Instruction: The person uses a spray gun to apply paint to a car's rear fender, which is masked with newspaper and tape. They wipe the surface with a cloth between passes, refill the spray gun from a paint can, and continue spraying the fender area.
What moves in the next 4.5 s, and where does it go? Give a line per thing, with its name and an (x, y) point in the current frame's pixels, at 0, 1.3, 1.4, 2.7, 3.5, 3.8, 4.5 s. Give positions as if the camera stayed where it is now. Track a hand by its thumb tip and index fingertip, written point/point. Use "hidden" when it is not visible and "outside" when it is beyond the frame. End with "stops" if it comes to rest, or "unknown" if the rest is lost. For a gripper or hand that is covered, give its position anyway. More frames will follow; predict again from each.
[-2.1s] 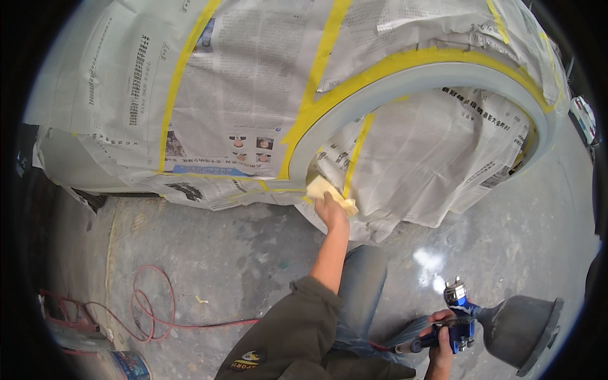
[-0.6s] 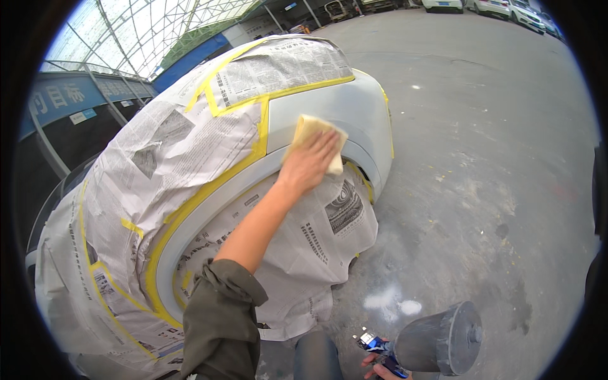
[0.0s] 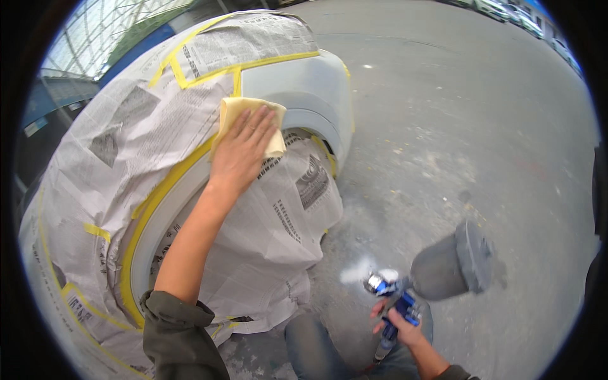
blue spray gun with gray cup: (401, 291) (408, 160) (408, 158) (432, 135) (424, 132) stops
yellow wiping cloth: (251, 123) (277, 107) (268, 102) (336, 160) (318, 126) (325, 67) (287, 43)
red air hose: outside outside (420, 237) hidden (431, 158) hidden hidden
left hand: (258, 147)/(275, 120) (302, 122)/(310, 101) (289, 121)/(294, 100) (336, 171)/(343, 158) (320, 141)/(330, 131) (332, 79)/(333, 66) (308, 48)/(296, 53)
right hand: (390, 313)/(382, 300) (413, 172)/(403, 179) (411, 172)/(401, 177) (429, 139)/(422, 138) (423, 138)/(417, 138) stops

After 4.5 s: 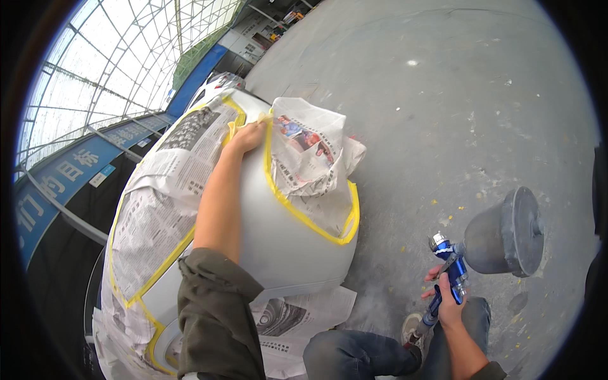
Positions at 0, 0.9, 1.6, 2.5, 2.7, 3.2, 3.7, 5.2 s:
blue spray gun with gray cup: (453, 256) (332, 342) outside outside outside outside outside outside
yellow wiping cloth: (235, 128) outside outside outside outside outside outside outside
left hand: (264, 123)/(261, 128) outside outside outside outside outside outside outside
right hand: (442, 274)/(437, 269) (336, 360)/(331, 338) outside outside outside outside outside outside

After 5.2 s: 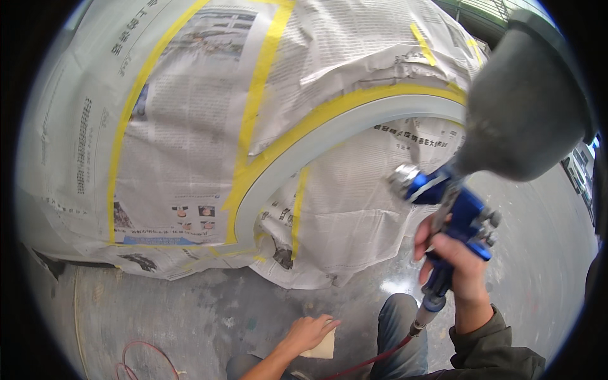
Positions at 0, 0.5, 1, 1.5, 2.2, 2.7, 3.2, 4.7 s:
blue spray gun with gray cup: (448, 186) (432, 215) (487, 200) (485, 214) (490, 181) (453, 204) (474, 249) (557, 234)
yellow wiping cloth: (322, 346) (324, 346) (278, 282) (257, 233) (294, 352) (302, 357) (439, 357) hidden
red air hose: (366, 363) (380, 362) (391, 361) (396, 368) (429, 339) (460, 334) outside (518, 259)
left hand: (338, 324)/(331, 319) (338, 324)/(331, 320) (273, 257)/(253, 222) (277, 211)/(254, 150) (292, 332)/(279, 304) (291, 340)/(282, 312) (448, 334)/(467, 305) (371, 262)/(367, 256)
right hand: (438, 239)/(425, 224) (424, 258)/(409, 244) (480, 235)/(462, 228) (477, 250)/(458, 243) (482, 219)/(469, 212) (460, 243)/(441, 222) (467, 278)/(454, 267) (549, 231)/(549, 223)

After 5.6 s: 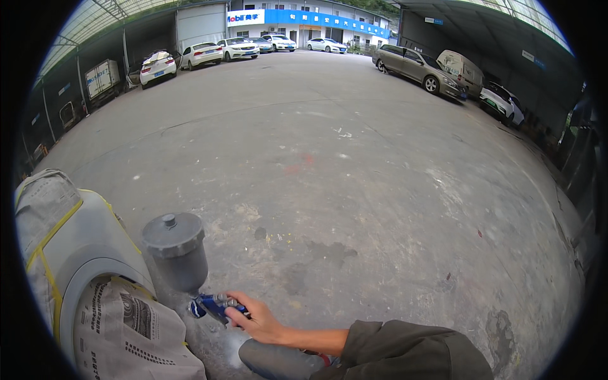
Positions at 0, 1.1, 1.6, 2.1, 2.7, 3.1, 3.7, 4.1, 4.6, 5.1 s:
blue spray gun with gray cup: (201, 300) (184, 293) (180, 283) (180, 312) (115, 357) (113, 283) (111, 271) (106, 256) (124, 290) (141, 258)
red air hose: (325, 360) (297, 373) (286, 352) outside outside outside outside outside outside outside
right hand: (227, 309)/(224, 295) (205, 292)/(209, 286) (199, 284)/(198, 275) (197, 324)/(195, 321) (132, 366)/(130, 368) (127, 311)/(125, 311) (123, 288)/(124, 298) (119, 273)/(121, 286) (135, 301)/(136, 314) (148, 273)/(146, 283)

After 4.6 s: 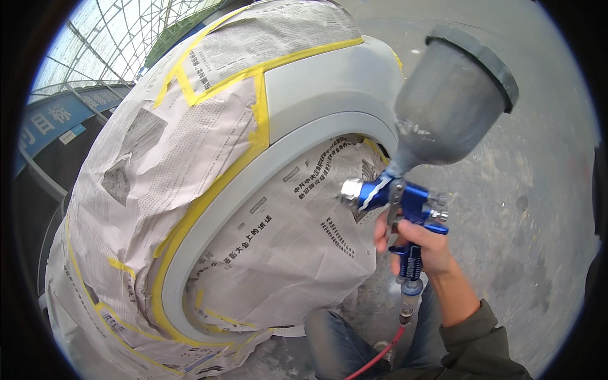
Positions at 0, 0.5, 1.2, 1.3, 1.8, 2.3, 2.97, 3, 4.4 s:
blue spray gun with gray cup: (394, 187) (433, 153) (436, 171) (443, 178) (449, 158) (443, 169) (441, 129) (441, 126) (425, 84)
red air hose: (378, 357) (364, 343) (355, 337) (358, 335) (373, 344) (414, 346) (457, 328) (457, 328) (465, 316)
left hand: outside outside outside outside/(324, 379) (323, 376)/(323, 375) outside outside outside outside/(400, 379)
right hand: (405, 217)/(384, 222) (430, 176)/(416, 184) (432, 188)/(424, 189) (436, 192)/(429, 191) (449, 175)/(429, 174) (443, 187)/(434, 191) (449, 147)/(443, 156) (449, 145)/(443, 155) (444, 109)/(435, 124)

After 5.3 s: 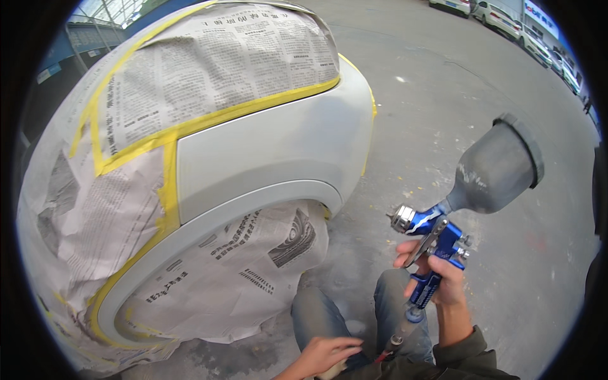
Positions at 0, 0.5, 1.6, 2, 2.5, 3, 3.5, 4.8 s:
blue spray gun with gray cup: (439, 218) (429, 214) (406, 184) (408, 169) (420, 136) (414, 95) (425, 107) (431, 152)
yellow wiping cloth: (333, 370) (390, 321) hidden hidden hidden outside outside hidden
red air hose: (380, 359) hidden outside outside outside outside outside (437, 307)
left hand: (359, 353)/(360, 341) (406, 298)/(403, 295) outside outside outside outside outside outside
right hand: (435, 255)/(412, 233) (430, 236)/(415, 229) (413, 209)/(405, 217) (416, 197)/(406, 204) (431, 163)/(422, 173) (432, 125)/(422, 139) (436, 125)/(427, 134) (444, 173)/(427, 176)

